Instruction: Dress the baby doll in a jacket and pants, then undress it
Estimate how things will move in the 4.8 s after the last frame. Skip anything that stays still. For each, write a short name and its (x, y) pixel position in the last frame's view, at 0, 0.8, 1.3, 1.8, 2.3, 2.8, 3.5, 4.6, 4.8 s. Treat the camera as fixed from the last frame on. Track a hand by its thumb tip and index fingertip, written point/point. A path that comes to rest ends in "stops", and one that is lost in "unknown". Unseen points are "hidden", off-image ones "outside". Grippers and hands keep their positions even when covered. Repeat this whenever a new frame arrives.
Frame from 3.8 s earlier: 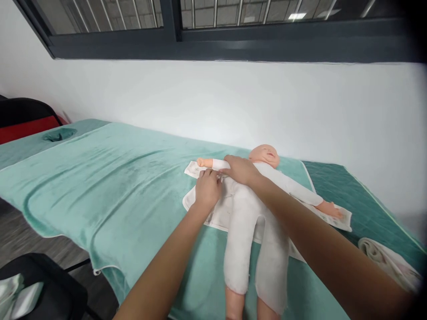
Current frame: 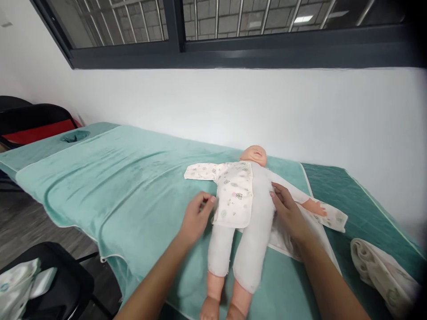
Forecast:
baby doll: (246, 204) (244, 204) (240, 201) (238, 192) (232, 197) (231, 195) (236, 201) (241, 206) (241, 206)
white patterned baby jacket: (239, 193) (237, 192) (244, 194) (244, 184) (268, 205) (269, 205) (265, 190) (244, 191) (244, 191)
left hand: (211, 199)/(213, 203) (192, 177)/(199, 168) (260, 167)/(260, 165) (305, 200)/(307, 200) (289, 182)/(295, 179) (283, 185)/(286, 183) (279, 167)/(276, 170) (208, 197)/(213, 194) (207, 218)/(210, 208)
right hand: (271, 192)/(270, 184) (271, 192)/(269, 183) (269, 192)/(267, 179) (268, 200)/(263, 183) (301, 194)/(303, 198) (333, 191)/(339, 200) (281, 204)/(272, 184) (292, 205)/(287, 199) (280, 222)/(280, 214)

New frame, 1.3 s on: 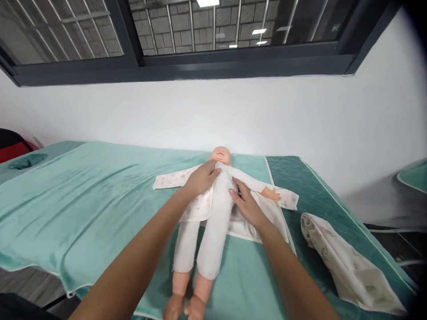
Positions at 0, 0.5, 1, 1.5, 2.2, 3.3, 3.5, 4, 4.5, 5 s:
baby doll: (212, 203) (212, 194) (208, 200) (207, 198) (210, 204) (213, 207) stops
white patterned baby jacket: (211, 196) (210, 187) (236, 201) (236, 201) (225, 189) (209, 193) stops
left hand: (220, 169)/(222, 167) (264, 191)/(266, 190) (249, 178)/(255, 174) (245, 181)/(249, 179) (236, 167)/(237, 169) (178, 205)/(183, 201) (178, 225)/(181, 215) (185, 224)/(186, 223) (177, 223)/(180, 223) (177, 225)/(178, 223)
right hand: (230, 190)/(231, 178) (232, 197)/(227, 182) (260, 186)/(264, 190) (282, 180)/(288, 187) (234, 199)/(229, 182) (247, 198)/(244, 193) (241, 215)/(242, 208) (234, 227)/(235, 227) (242, 231)/(239, 216) (247, 235)/(237, 220)

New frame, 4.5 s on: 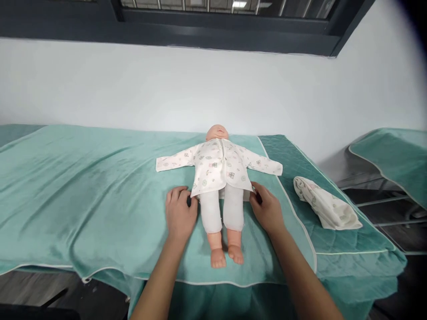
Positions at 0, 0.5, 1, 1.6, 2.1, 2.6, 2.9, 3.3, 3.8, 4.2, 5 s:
baby doll: (221, 181) (221, 181) (221, 181) (221, 181) (221, 181) (221, 180) (219, 173) (218, 171) (218, 170) (219, 170) (221, 166)
left hand: (192, 196)/(194, 196) (192, 198)/(193, 197) (188, 198)/(192, 188) (196, 199)/(198, 198) (193, 198)/(195, 199) (201, 163)/(206, 165) (202, 156)/(205, 156) (194, 154)/(195, 151) (179, 158)/(176, 157) (168, 154)/(165, 153) (160, 159)/(151, 154)
right hand: (252, 194)/(248, 183) (257, 197)/(248, 186) (244, 191)/(239, 176) (237, 199)/(225, 189) (251, 189)/(249, 179) (245, 164)/(243, 162) (239, 158)/(238, 158) (251, 154)/(245, 152) (252, 153)/(251, 152) (262, 154)/(260, 152) (280, 159)/(289, 155)

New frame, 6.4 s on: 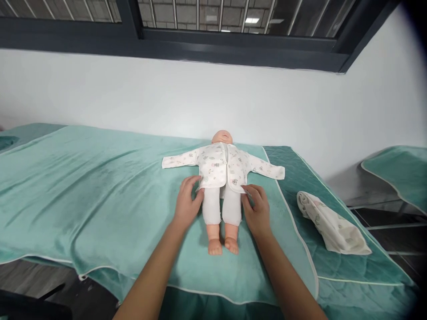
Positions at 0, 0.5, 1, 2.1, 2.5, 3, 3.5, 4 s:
left hand: (202, 189)/(203, 177) (195, 173)/(195, 174) (173, 181)/(173, 181) (184, 185)/(183, 180) (184, 186)/(184, 180) (191, 182)/(185, 176) (186, 186)/(189, 178) (189, 185)/(187, 176)
right hand: (246, 195)/(242, 188) (249, 192)/(244, 189) (278, 192)/(277, 193) unknown

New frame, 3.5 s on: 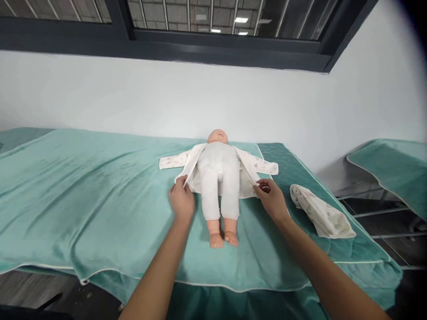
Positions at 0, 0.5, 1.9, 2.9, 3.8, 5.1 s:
white patterned baby jacket: (221, 169) (227, 182) stops
white patterned baby pants: (322, 214) (322, 214) (265, 236) hidden hidden outside
left hand: (185, 185)/(188, 177) (188, 184)/(186, 175) (230, 242)/(233, 223) unknown
right hand: (255, 185)/(257, 183) (275, 189)/(278, 183) (267, 202)/(242, 211) (217, 306)/(233, 198) (200, 262)/(202, 223) (274, 191)/(250, 189)

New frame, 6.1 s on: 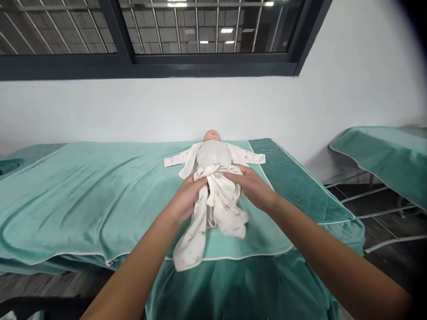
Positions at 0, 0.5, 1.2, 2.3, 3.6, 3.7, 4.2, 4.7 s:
white patterned baby pants: (212, 206) (216, 211) (216, 208) (220, 220) (214, 195) (213, 195) (209, 195) (209, 194)
left hand: (217, 179)/(218, 177) (210, 196)/(220, 194) (218, 207)/(224, 190) unknown
right hand: (225, 173)/(221, 176) (232, 174)/(221, 179) (233, 161)/(217, 160) (233, 200)/(228, 202) (236, 172)/(238, 177) (235, 174)/(236, 176) (217, 176)/(218, 176) (217, 179)/(214, 178)

